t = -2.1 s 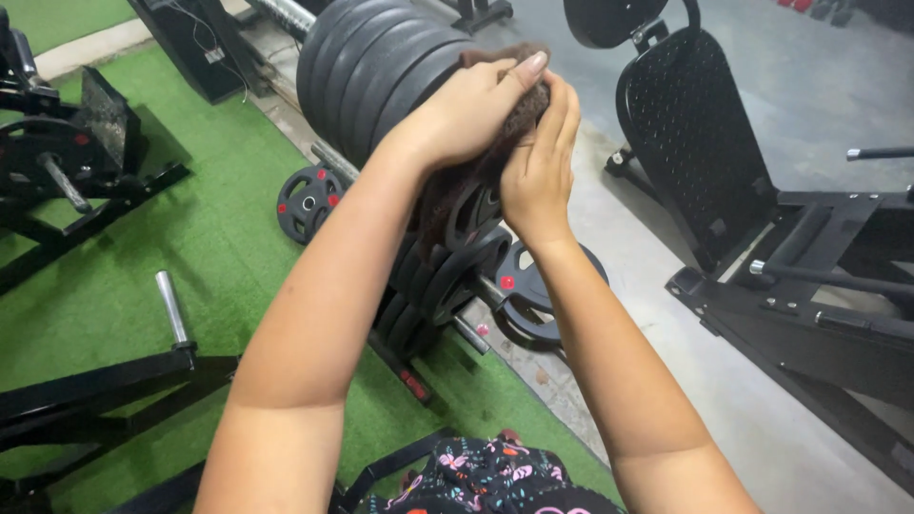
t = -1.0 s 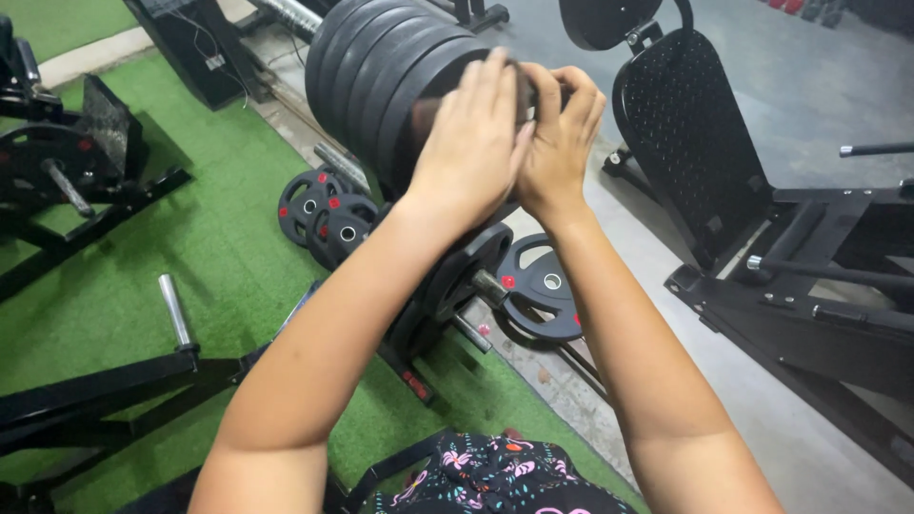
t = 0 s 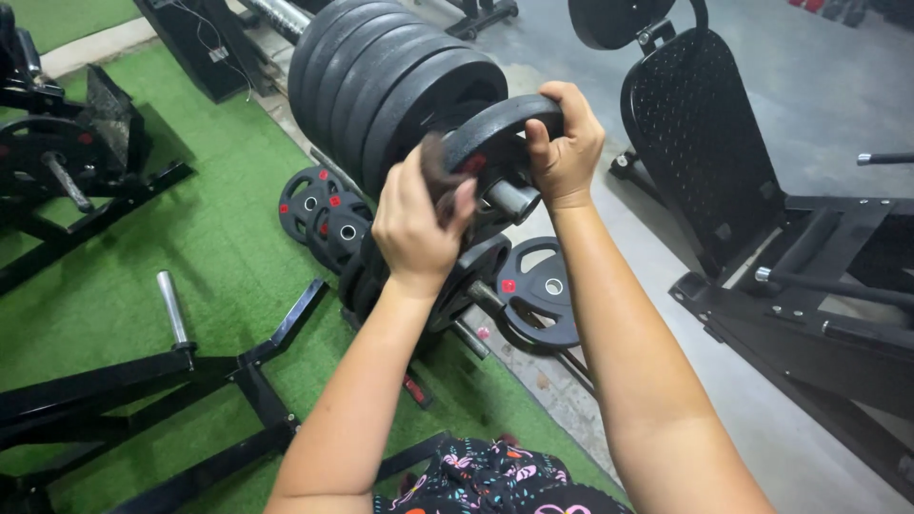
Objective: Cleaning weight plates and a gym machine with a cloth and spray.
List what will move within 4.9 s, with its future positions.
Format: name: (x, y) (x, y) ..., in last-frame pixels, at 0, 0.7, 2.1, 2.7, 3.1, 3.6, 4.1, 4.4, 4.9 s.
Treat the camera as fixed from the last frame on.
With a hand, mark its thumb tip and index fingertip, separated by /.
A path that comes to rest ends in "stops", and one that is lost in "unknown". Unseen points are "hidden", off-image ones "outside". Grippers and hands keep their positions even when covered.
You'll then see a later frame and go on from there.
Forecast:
brown cloth: (440, 171) (470, 260) (430, 161) (451, 258) (480, 265) (432, 250) (423, 211) (430, 247) (424, 267)
black weight plate with red marks: (496, 168) (484, 164) (472, 159) (475, 172) (478, 176) (478, 168) stops
left hand: (474, 178)/(420, 141) (461, 239)/(429, 226) (462, 180)/(404, 142) (446, 243)/(403, 217) (473, 244)/(472, 248) (456, 245)/(406, 220) (453, 204)/(406, 168) (453, 232)/(392, 206) (439, 241)/(410, 249)
right hand: (525, 117)/(542, 95) (572, 143)/(548, 131) (510, 67)/(495, 85) (577, 107)/(528, 123) (570, 157)/(523, 150) (548, 78)/(529, 53) (518, 71)/(501, 100) (538, 69)/(510, 105) (555, 114)/(534, 100)

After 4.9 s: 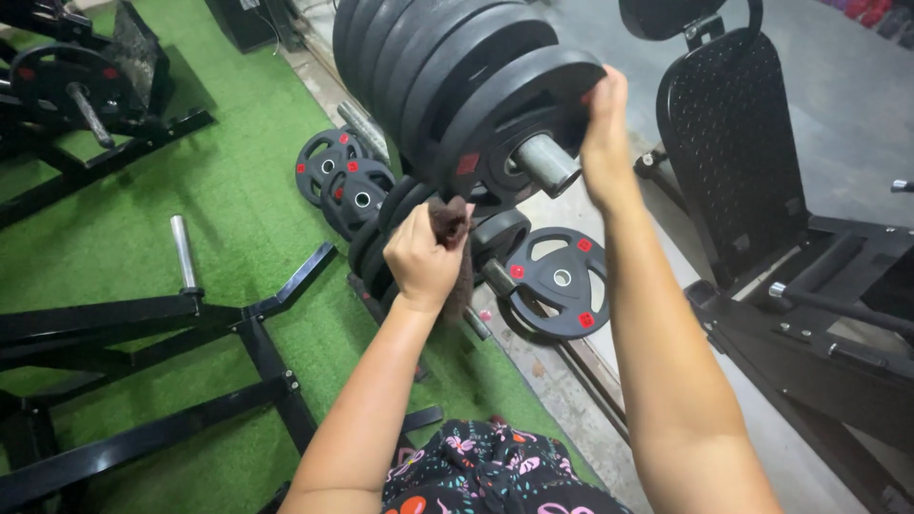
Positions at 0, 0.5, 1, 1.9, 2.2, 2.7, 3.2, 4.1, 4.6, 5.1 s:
brown cloth: (453, 231) (441, 205) (437, 198) (525, 367) (531, 409) outside outside outside (426, 473) (342, 402)
black weight plate with red marks: (521, 136) (528, 126) (504, 107) (487, 152) stops
black ribbed spray bottle: hidden hidden hidden hidden outside outside outside outside outside (363, 438)
left hand: (470, 207)/(440, 211) (440, 212)/(430, 187) (439, 207)/(423, 175) (523, 356)/(540, 339) (510, 386)/(530, 377) (561, 500)/outside outside outside outside/(453, 489) (370, 452)/(366, 417)
right hand: (609, 88)/(586, 73) (574, 116)/(626, 73) (536, 111)/(587, 55) (533, 387)/(539, 362) (530, 436)/(546, 416) outside outside outside outside/(459, 484) (370, 452)/(375, 416)

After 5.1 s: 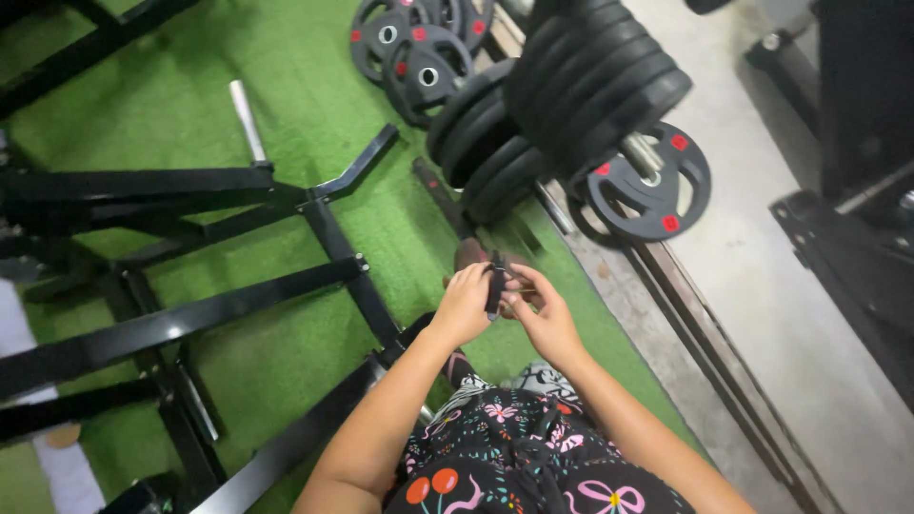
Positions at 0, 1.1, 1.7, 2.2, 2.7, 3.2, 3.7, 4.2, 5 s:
brown cloth: (470, 256) (492, 162) (461, 103) (290, 78) (214, 58) (174, 46) outside outside outside
black ribbed spray bottle: (497, 288) (494, 192) (456, 117) (323, 84) (237, 80) (199, 67) outside outside outside
left hand: (498, 304)/(494, 270) (509, 195)/(494, 184) (469, 129)/(457, 115) (332, 99)/(322, 77) (249, 91)/(243, 70) (212, 71)/(205, 46) outside outside outside
right hand: (510, 299)/(512, 268) (525, 183)/(508, 171) (485, 120)/(470, 107) (339, 88)/(330, 76) (251, 81)/(239, 74) (211, 62)/(191, 53) outside outside outside

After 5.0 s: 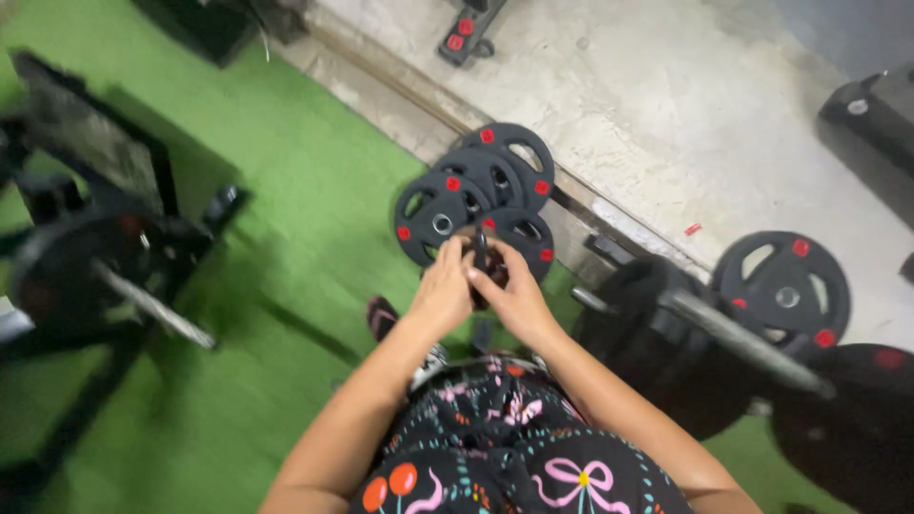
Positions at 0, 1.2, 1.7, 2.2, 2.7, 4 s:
brown cloth: (471, 240) (395, 180) (481, 208) (406, 287) (343, 411) outside
black ribbed spray bottle: (484, 263) (385, 201) (451, 214) (381, 272) (318, 382) outside
left hand: (469, 285)/(474, 253) (368, 224)/(390, 192) (429, 224)/(458, 216) (358, 267)/(385, 281) (309, 356)/(328, 381) outside
right hand: (474, 275)/(482, 245) (378, 200)/(407, 179) (432, 214)/(468, 203) (363, 276)/(395, 279) (294, 364)/(328, 401) outside

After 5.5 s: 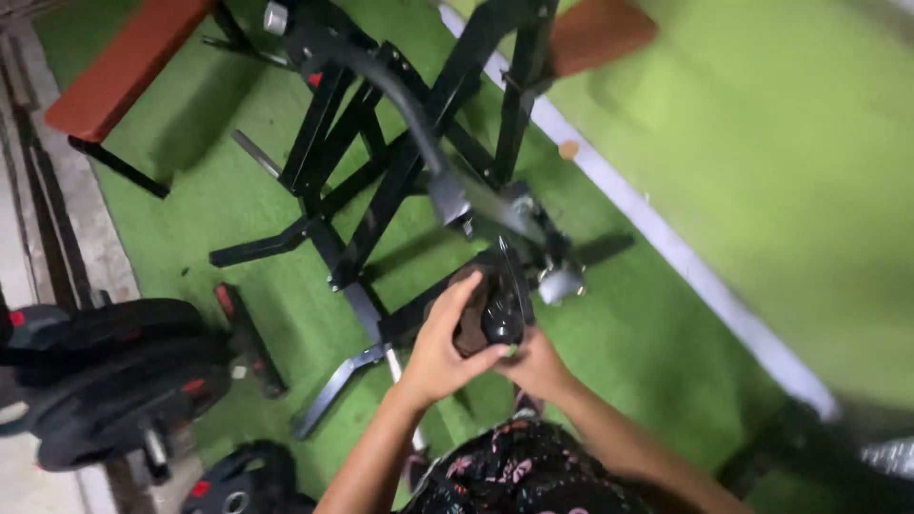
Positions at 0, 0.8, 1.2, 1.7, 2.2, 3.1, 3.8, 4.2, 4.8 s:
brown cloth: (473, 314) (569, 163) (490, 75) outside outside outside outside stops
black ribbed spray bottle: (504, 307) (598, 174) (546, 67) outside outside outside outside stops
left hand: (502, 352)/(477, 275) (594, 221)/(581, 161) (514, 64)/(503, 27) (462, 4)/outside (439, 23)/outside stops
right hand: (487, 359)/(484, 327) (559, 248)/(568, 193) (536, 152)/(579, 73) (500, 60)/(529, 3) (472, 19)/outside outside outside outside outside

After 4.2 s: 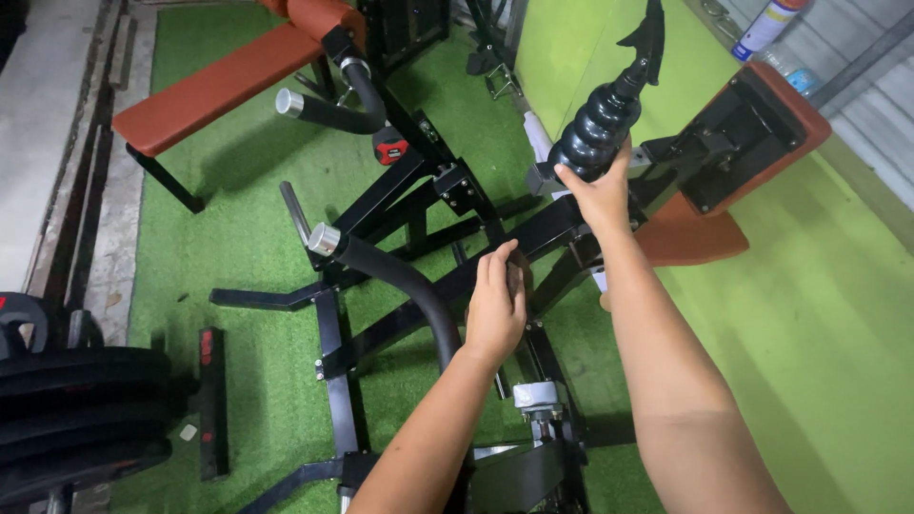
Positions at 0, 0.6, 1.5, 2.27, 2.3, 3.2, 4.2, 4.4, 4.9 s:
brown cloth: (517, 277) (514, 280) (467, 388) (427, 380) (424, 383) outside hidden hidden hidden
black ribbed spray bottle: (603, 120) (601, 123) (583, 157) (583, 157) (583, 157) hidden hidden hidden hidden
left hand: (518, 273)/(513, 243) (518, 276)/(511, 242) (426, 350)/(431, 284) (485, 412)/(434, 353) (485, 412)/(434, 355) outside outside outside outside
right hand: (559, 168)/(623, 124) (568, 171)/(648, 127) (506, 340)/(519, 298) (411, 383)/(399, 342) (410, 384)/(399, 342) outside outside outside outside

